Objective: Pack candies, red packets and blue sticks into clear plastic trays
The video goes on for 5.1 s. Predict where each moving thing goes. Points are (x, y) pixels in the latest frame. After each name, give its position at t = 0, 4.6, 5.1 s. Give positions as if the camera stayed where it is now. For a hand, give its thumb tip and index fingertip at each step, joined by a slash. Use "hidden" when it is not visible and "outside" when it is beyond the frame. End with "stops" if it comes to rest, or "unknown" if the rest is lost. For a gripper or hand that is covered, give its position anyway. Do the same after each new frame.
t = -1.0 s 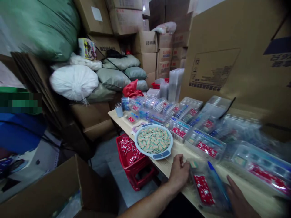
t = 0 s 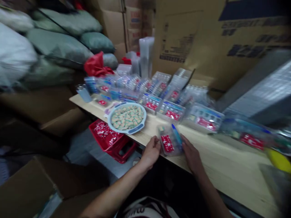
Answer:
left hand: (165, 143)/(160, 137) (172, 133)/(180, 129) unknown
right hand: (184, 143)/(182, 136) outside unknown

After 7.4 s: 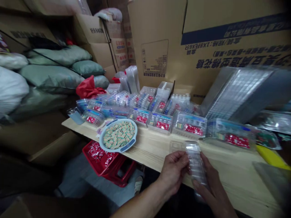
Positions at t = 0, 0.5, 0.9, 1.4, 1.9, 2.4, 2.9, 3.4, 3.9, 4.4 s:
small stack of empty clear trays: (196, 167) (196, 157) (207, 162) (220, 169) (254, 176) (203, 160) (205, 155) (195, 156) (197, 157) (194, 157)
empty clear plastic tray: hidden (158, 149) (162, 154) (173, 154) (187, 156) (188, 159) stops
empty clear plastic tray: hidden hidden hidden hidden hidden hidden (160, 143) (161, 153) (167, 152) (167, 152)
left hand: (193, 157)/(191, 160) (150, 137)/(150, 142) (168, 164)/(169, 149) (191, 180)/(189, 158) (216, 188)/(216, 167) (201, 161)/(196, 160) (159, 142)/(154, 144) (158, 149)/(157, 143) (183, 154)/(182, 153) (172, 149)/(170, 152)
right hand: (194, 181)/(203, 157) (202, 161)/(192, 146) unknown

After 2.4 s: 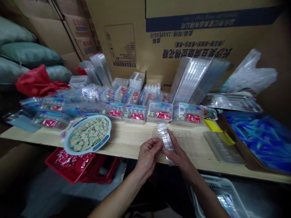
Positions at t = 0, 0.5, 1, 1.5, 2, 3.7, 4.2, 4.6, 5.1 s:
small stack of empty clear trays: (166, 140) (169, 136) (163, 138) (164, 139) (160, 140) (192, 51) hidden hidden hidden
empty clear plastic tray: hidden (137, 134) (139, 144) (144, 140) stops
empty clear plastic tray: hidden hidden hidden hidden (149, 144) (125, 140) stops
left hand: (163, 142)/(162, 142) (130, 134)/(127, 137) (133, 140)/(132, 135) (152, 140)/(152, 139) (139, 137)/(140, 141) (124, 148)/(125, 139) (125, 155)/(126, 147) (87, 146)/(88, 141) (89, 138)/(89, 134)
right hand: (164, 150)/(167, 130) (167, 142)/(169, 127) (161, 145)/(165, 129) (163, 150)/(167, 130) (157, 151)/(161, 130) (191, 35)/(199, 37) unknown

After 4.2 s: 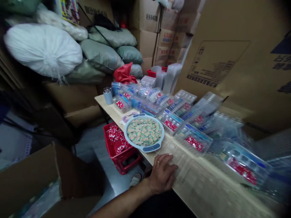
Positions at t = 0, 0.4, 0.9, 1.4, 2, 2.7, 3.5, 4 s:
left hand: (173, 175)/(177, 168) (141, 137)/(142, 133) (145, 131)/(145, 127) (150, 122)/(151, 123) (146, 119)/(148, 118) (147, 122)/(150, 118) (147, 120)/(147, 117) (149, 120)/(148, 117)

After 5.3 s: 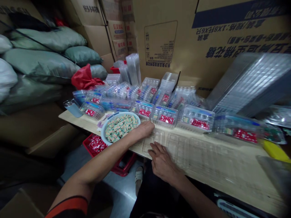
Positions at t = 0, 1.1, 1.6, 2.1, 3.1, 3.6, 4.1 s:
left hand: (148, 130)/(150, 131) (125, 123)/(125, 122) (124, 121)/(125, 119) (125, 125)/(124, 122) (124, 122)/(123, 123) (121, 122)/(120, 121) (121, 122)/(120, 119)
right hand: (153, 160)/(148, 152) (142, 131)/(135, 127) (125, 123)/(125, 122) (126, 120)/(127, 120) (126, 122)/(126, 122) (125, 122)/(125, 123) (126, 123)/(124, 120)

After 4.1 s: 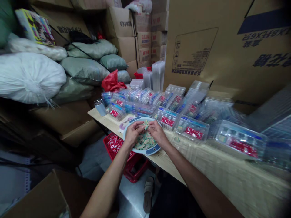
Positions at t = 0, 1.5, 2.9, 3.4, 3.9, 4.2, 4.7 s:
small green and beige wrapped candy: (145, 126) (206, 149) (201, 154) stops
left hand: (146, 126)/(143, 123) (202, 152)/(208, 155) (144, 124)/(145, 124) (144, 126)/(145, 122) (144, 125)/(145, 124) (145, 130)/(145, 131) (147, 126)/(146, 125)
right hand: (149, 128)/(147, 125) (206, 182)/(200, 169) (152, 130)/(148, 124) (148, 128)/(144, 125) (149, 126)/(149, 124) (150, 126)/(150, 124) (148, 126)/(148, 126)

